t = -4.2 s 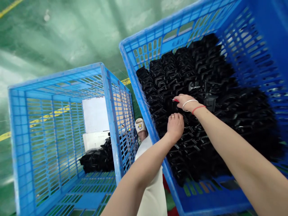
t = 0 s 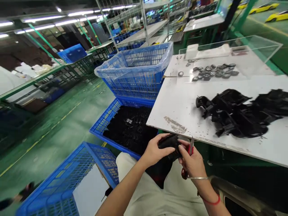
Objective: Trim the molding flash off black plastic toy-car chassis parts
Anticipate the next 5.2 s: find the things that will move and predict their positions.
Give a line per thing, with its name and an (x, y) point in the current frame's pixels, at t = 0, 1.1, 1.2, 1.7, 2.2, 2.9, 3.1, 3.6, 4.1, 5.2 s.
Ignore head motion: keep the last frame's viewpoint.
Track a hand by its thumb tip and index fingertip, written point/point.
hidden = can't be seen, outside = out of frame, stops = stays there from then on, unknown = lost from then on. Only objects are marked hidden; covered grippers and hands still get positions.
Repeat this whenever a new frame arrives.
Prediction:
black plastic toy-car chassis part: (170, 146) (173, 134) (174, 133) (174, 134) (174, 133) (173, 134) (173, 134) (173, 134) (174, 135) (178, 141)
red-handled utility knife: (189, 155) (186, 138) (187, 139) (187, 139) (186, 138) (185, 137) (185, 137) (184, 138) (187, 143) (190, 150)
left hand: (173, 148)/(170, 136) (180, 140)/(180, 131) (179, 140)/(180, 131) (179, 140)/(180, 131) (179, 140)/(180, 131) (178, 141)/(180, 131) (178, 141)/(179, 131) (178, 141)/(179, 132) (178, 142)/(179, 132) (179, 148)/(181, 134)
right hand: (178, 145)/(178, 141) (187, 141)/(185, 144) (185, 141)/(187, 145) (182, 139)/(187, 144) (182, 139)/(187, 144) (182, 139)/(186, 143) (182, 139)/(186, 143) (181, 140)/(185, 145) (187, 143)/(190, 149) (182, 140)/(180, 138)

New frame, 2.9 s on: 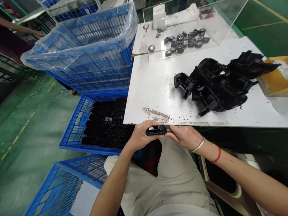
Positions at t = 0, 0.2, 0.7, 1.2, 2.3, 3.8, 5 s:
black plastic toy-car chassis part: (156, 130) (156, 130) (156, 130) (156, 131) (162, 139) (154, 127) (154, 127)
red-handled utility knife: (170, 129) (169, 129) (169, 130) (173, 134) (178, 144) (174, 134) (168, 130)
left hand: (163, 137)/(163, 124) (163, 137)/(162, 124) (163, 137)/(163, 125) (163, 138)/(163, 126) (166, 146)/(165, 130) (160, 134)/(158, 123) (161, 134)/(158, 124)
right hand: (167, 134)/(172, 134) (167, 134)/(172, 134) (166, 134)/(171, 136) (173, 136)/(178, 140) (167, 136)/(165, 132) (173, 134)/(175, 138) (170, 131)/(172, 133)

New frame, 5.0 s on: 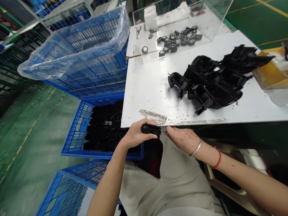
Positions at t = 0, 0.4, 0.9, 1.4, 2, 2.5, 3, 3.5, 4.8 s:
black plastic toy-car chassis part: (151, 130) (150, 130) (151, 130) (150, 131) (150, 131) (150, 130) (150, 129) (149, 130) (139, 94)
red-handled utility knife: (166, 131) (164, 131) (165, 133) (164, 133) (163, 133) (163, 133) (163, 133) (167, 134) (183, 145)
left hand: (157, 136)/(155, 126) (157, 137)/(154, 127) (158, 138)/(155, 127) (158, 138)/(155, 127) (159, 138)/(156, 128) (159, 138)/(156, 128) (158, 137)/(155, 127) (158, 137)/(155, 127) (147, 97)/(144, 88)
right hand: (168, 132)/(170, 134) (164, 134)/(167, 135) (164, 135)/(167, 135) (165, 135)/(167, 135) (163, 134)/(164, 134) (163, 135)/(165, 134) (162, 135)/(165, 137) (166, 137)/(172, 140) (179, 145)/(185, 151)

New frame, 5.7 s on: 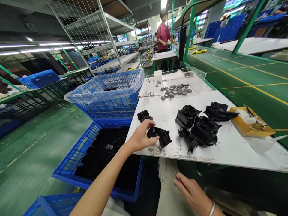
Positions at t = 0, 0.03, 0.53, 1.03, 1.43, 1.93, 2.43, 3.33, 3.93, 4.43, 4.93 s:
black plastic toy-car chassis part: (159, 136) (156, 139) (152, 162) (147, 156) (152, 157) stops
red-handled utility knife: (180, 181) (181, 180) (168, 165) (166, 161) (164, 159) (163, 159) (163, 159) (165, 161) (163, 161) (167, 164) (166, 165)
left hand: (157, 137)/(155, 126) (155, 138)/(152, 128) (150, 154)/(146, 148) (150, 152)/(149, 143) (157, 166)/(158, 152) stops
right hand: (174, 179)/(179, 188) (174, 178)/(179, 187) (158, 165)/(162, 162) unknown

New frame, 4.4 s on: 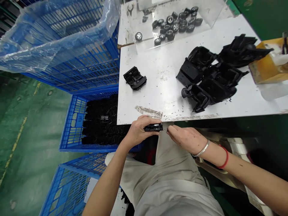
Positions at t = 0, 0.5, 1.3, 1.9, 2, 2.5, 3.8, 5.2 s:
black plastic toy-car chassis part: (153, 127) (153, 127) (154, 130) (150, 140) (148, 139) (153, 147) (142, 127) (141, 127)
red-handled utility knife: (169, 129) (169, 130) (171, 132) (178, 140) (180, 148) (170, 138) (156, 128) (154, 128)
left hand: (160, 134)/(161, 123) (160, 133)/(161, 122) (160, 136)/(160, 124) (158, 144)/(155, 131) (156, 142)/(154, 130) (156, 154)/(154, 131) (147, 134)/(146, 123) (147, 133)/(146, 124)
right hand: (169, 132)/(172, 135) (171, 132)/(172, 136) (170, 133)/(170, 138) (166, 134)/(166, 141) (166, 133)/(165, 141) (159, 140)/(153, 135) (160, 130)/(159, 130) (155, 132)/(156, 131)

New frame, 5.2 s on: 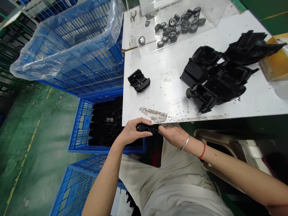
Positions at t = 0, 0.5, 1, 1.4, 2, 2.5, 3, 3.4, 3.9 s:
red-handled utility knife: (159, 130) (158, 128) (157, 129) (162, 130) (161, 130) (158, 129) (162, 129) (158, 128) (172, 132)
left hand: (152, 134)/(151, 125) (153, 135)/(152, 126) (153, 135)/(151, 125) (153, 135)/(151, 125) (153, 135)/(151, 125) (152, 135)/(151, 125) (153, 135)/(151, 125) (152, 134)/(151, 125) (144, 125)/(142, 117)
right hand: (160, 133)/(161, 132) (161, 131)/(159, 131) (159, 129)/(158, 130) (162, 133)/(163, 135) (161, 133)/(164, 135) (158, 132)/(162, 136) (162, 132)/(164, 134) (158, 130)/(162, 131) (171, 136)/(172, 140)

